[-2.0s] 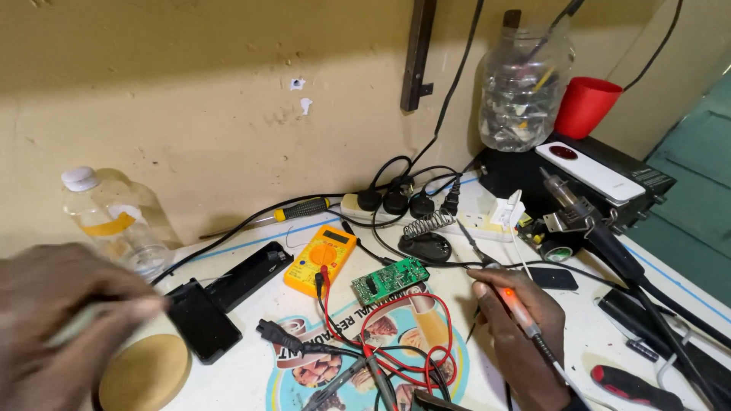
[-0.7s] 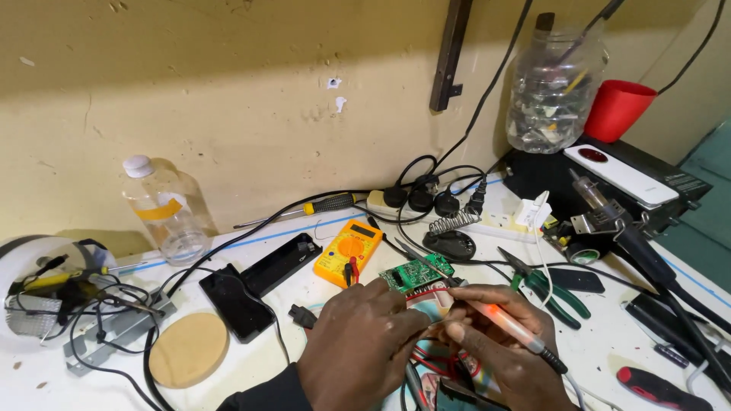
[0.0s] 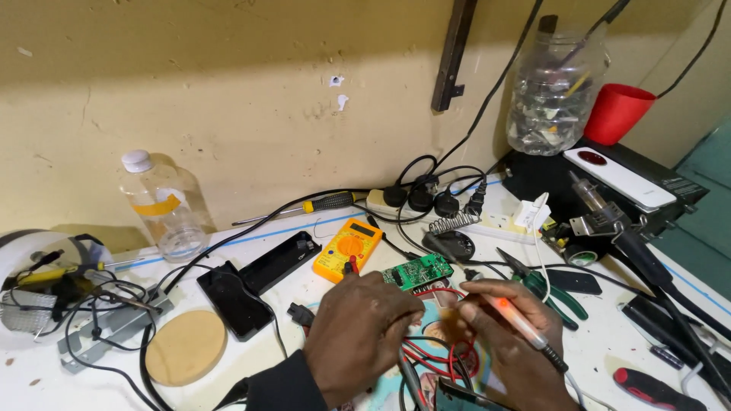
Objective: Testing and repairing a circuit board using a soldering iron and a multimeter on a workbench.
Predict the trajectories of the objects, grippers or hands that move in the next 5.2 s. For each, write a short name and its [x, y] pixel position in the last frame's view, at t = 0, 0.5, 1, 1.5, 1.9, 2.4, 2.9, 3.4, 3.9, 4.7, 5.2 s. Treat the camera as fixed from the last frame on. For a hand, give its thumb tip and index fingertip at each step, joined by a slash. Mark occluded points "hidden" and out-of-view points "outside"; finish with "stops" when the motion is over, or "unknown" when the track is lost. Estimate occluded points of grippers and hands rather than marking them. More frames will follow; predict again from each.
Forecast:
soldering iron with clear glowing handle: [505, 307] [523, 286] [534, 302] [528, 308] [526, 307] [524, 307] [522, 306] [523, 307] [522, 306] [520, 317] [518, 321]
left hand: [409, 313]/[421, 317] [416, 246]/[436, 244] [406, 260]/[414, 263] [395, 261]/[407, 268] [398, 261]/[410, 268] [397, 261]/[410, 268] [395, 262]/[403, 271] [393, 262]/[402, 270] [396, 262]/[405, 270] [400, 264]/[385, 277] [393, 267]/[381, 277]
right hand: [464, 310]/[466, 288] [505, 282]/[499, 259] [518, 289]/[528, 303] [512, 294]/[529, 309] [511, 293]/[525, 308] [507, 297]/[514, 306] [504, 296]/[514, 307] [505, 296]/[512, 306] [505, 296]/[513, 303] [498, 298]/[513, 314] [494, 302]/[514, 318]

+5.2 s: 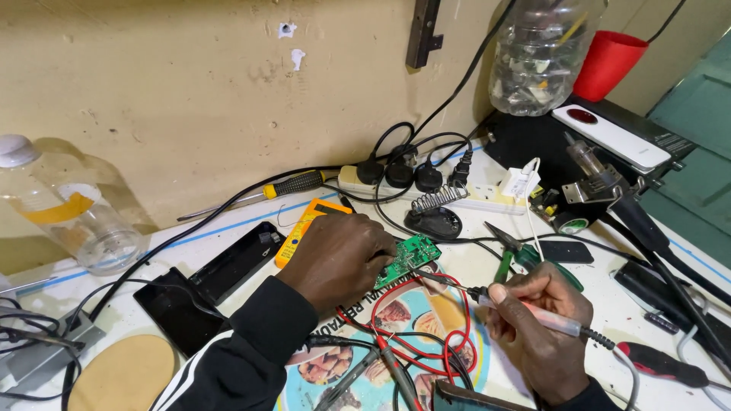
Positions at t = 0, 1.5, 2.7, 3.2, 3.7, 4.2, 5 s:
soldering iron with clear glowing handle: [522, 309] [517, 317] [524, 298] [524, 295] [524, 296] [530, 291] [532, 293]
left hand: [375, 256]/[362, 270] [395, 257]/[380, 267] [393, 253]/[380, 266] [395, 254]/[382, 267] [367, 226]/[357, 238] [393, 287]/[384, 245] [397, 286]/[387, 255]
right hand: [495, 289]/[516, 306] [489, 297]/[511, 313] [495, 285]/[512, 292] [494, 286]/[512, 289] [492, 287]/[509, 289] [499, 285]/[509, 284] [503, 291]/[517, 288]

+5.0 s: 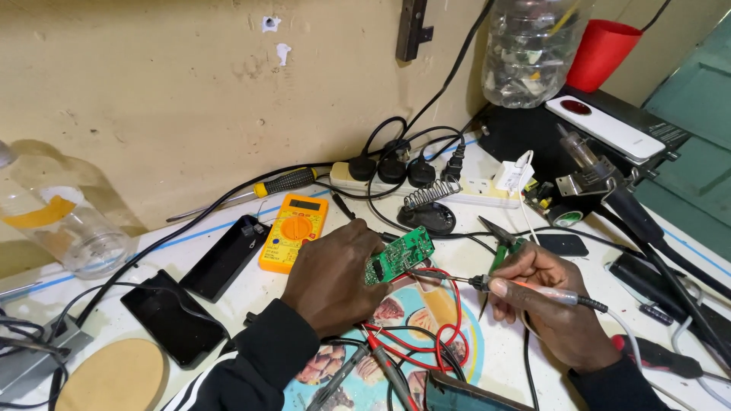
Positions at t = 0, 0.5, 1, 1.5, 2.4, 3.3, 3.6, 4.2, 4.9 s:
soldering iron with clear glowing handle: [523, 289] [519, 294] [518, 295] [518, 296] [529, 285] [523, 264] [472, 257] [451, 254] [470, 255]
green circuit board: [400, 256] [397, 251] [397, 252] [397, 252] [395, 254] [393, 258] [404, 249] [399, 244] [423, 270]
left hand: [387, 284]/[377, 253] [386, 281]/[372, 248] [387, 282]/[373, 248] [385, 282]/[373, 251] [395, 290]/[359, 268] [360, 241]/[360, 248] [397, 258]/[397, 266] [395, 250]/[392, 264] [407, 264]/[397, 275]
right hand: [494, 288]/[508, 284] [485, 295]/[497, 286] [482, 296]/[495, 287] [480, 299]/[497, 290] [495, 285]/[506, 275] [503, 254]/[481, 229] [422, 261]/[431, 227] [406, 279]/[422, 225] [426, 278]/[436, 225]

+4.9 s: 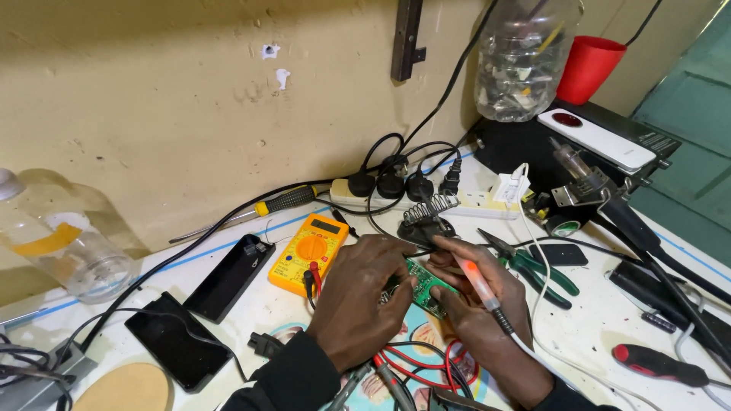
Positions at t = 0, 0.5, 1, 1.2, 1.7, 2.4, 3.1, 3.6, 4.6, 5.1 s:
soldering iron with clear glowing handle: [471, 268] [487, 266] [563, 271] [558, 274] [548, 275] [546, 271] [540, 254] [543, 253] [604, 256] [592, 258]
flat teal and grey abrasive block: [464, 402] [464, 402] [464, 402] [464, 402] [464, 402] [464, 402] [464, 402] [464, 402] [452, 292] [429, 283]
left hand: [409, 280]/[400, 291] [404, 278]/[392, 293] [406, 280]/[394, 294] [405, 279]/[393, 294] [406, 281]/[392, 295] [405, 281]/[392, 294] [403, 282]/[392, 292] [402, 280]/[390, 292] [446, 297]/[437, 333] [443, 290]/[438, 277]
right hand: [428, 293]/[437, 240] [461, 273]/[462, 234] [553, 256]/[550, 266] [544, 261]/[549, 272] [533, 264]/[538, 273] [525, 262]/[518, 266] [524, 246]/[528, 256] [529, 248]/[522, 251] [594, 254]/[592, 243] [603, 249]/[584, 253]

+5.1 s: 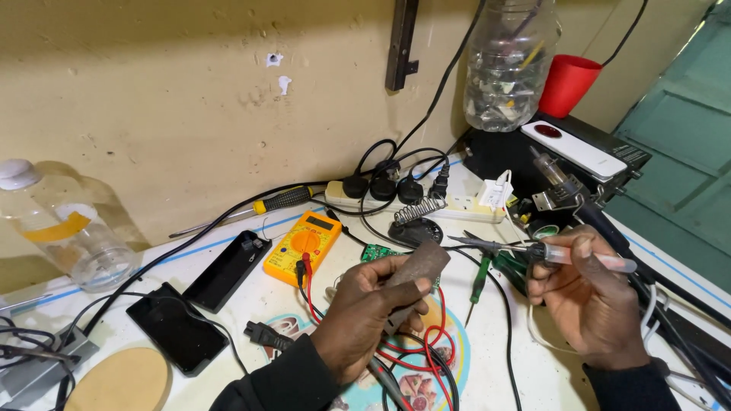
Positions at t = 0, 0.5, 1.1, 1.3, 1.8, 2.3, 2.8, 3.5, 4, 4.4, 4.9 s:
soldering iron with clear glowing handle: [562, 255] [558, 267] [562, 256] [524, 276] [568, 243] [552, 244] [550, 249] [545, 245] [463, 270] [462, 271] [456, 275]
green circuit board: [382, 255] [382, 255] [382, 255] [382, 255] [382, 255] [382, 255] [382, 255] [382, 255] [395, 258] [402, 273] [406, 273]
flat teal and grey abrasive block: [416, 274] [402, 262] [399, 256] [396, 264] [401, 258] [394, 248] [410, 271] [324, 228] [306, 246] stops
left hand: [428, 281]/[425, 271] [415, 285]/[417, 249] [405, 280]/[407, 248] [403, 283]/[412, 252] [411, 274]/[421, 246] [403, 267]/[407, 238] [429, 287]/[437, 256] [347, 236]/[336, 179] [393, 320]/[396, 328] [391, 264]/[393, 269] [393, 270]/[398, 277]
right hand: [571, 246]/[556, 250] [531, 265]/[535, 258] [528, 261]/[542, 251] [498, 276]/[513, 265] [537, 244]/[543, 234] [551, 232]/[551, 236] [540, 236]/[543, 245] [529, 234]/[516, 222] [432, 277]/[430, 244] [424, 294]/[426, 252] [428, 292]/[424, 252]

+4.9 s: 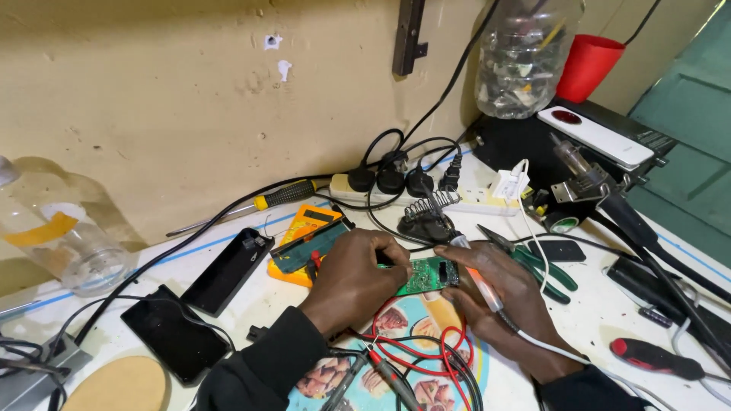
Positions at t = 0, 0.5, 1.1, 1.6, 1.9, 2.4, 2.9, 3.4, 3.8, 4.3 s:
soldering iron with clear glowing handle: [474, 273] [557, 306] [545, 317] [540, 309] [537, 309] [533, 306] [531, 305] [531, 306] [531, 308] [535, 311]
left hand: [405, 268]/[409, 275] [401, 268]/[408, 274] [400, 265]/[405, 272] [399, 266]/[404, 272] [398, 265]/[404, 272] [399, 263]/[406, 270] [397, 263]/[405, 272] [399, 265]/[403, 275] [401, 263]/[403, 274] [396, 269]/[406, 256]
right hand: [443, 291]/[438, 249] [546, 301]/[527, 267] [526, 301]/[539, 314] [521, 293]/[533, 310] [519, 290]/[532, 309] [514, 291]/[527, 308] [513, 293]/[522, 303] [513, 291]/[525, 305] [513, 294]/[528, 305] [515, 298]/[530, 306]

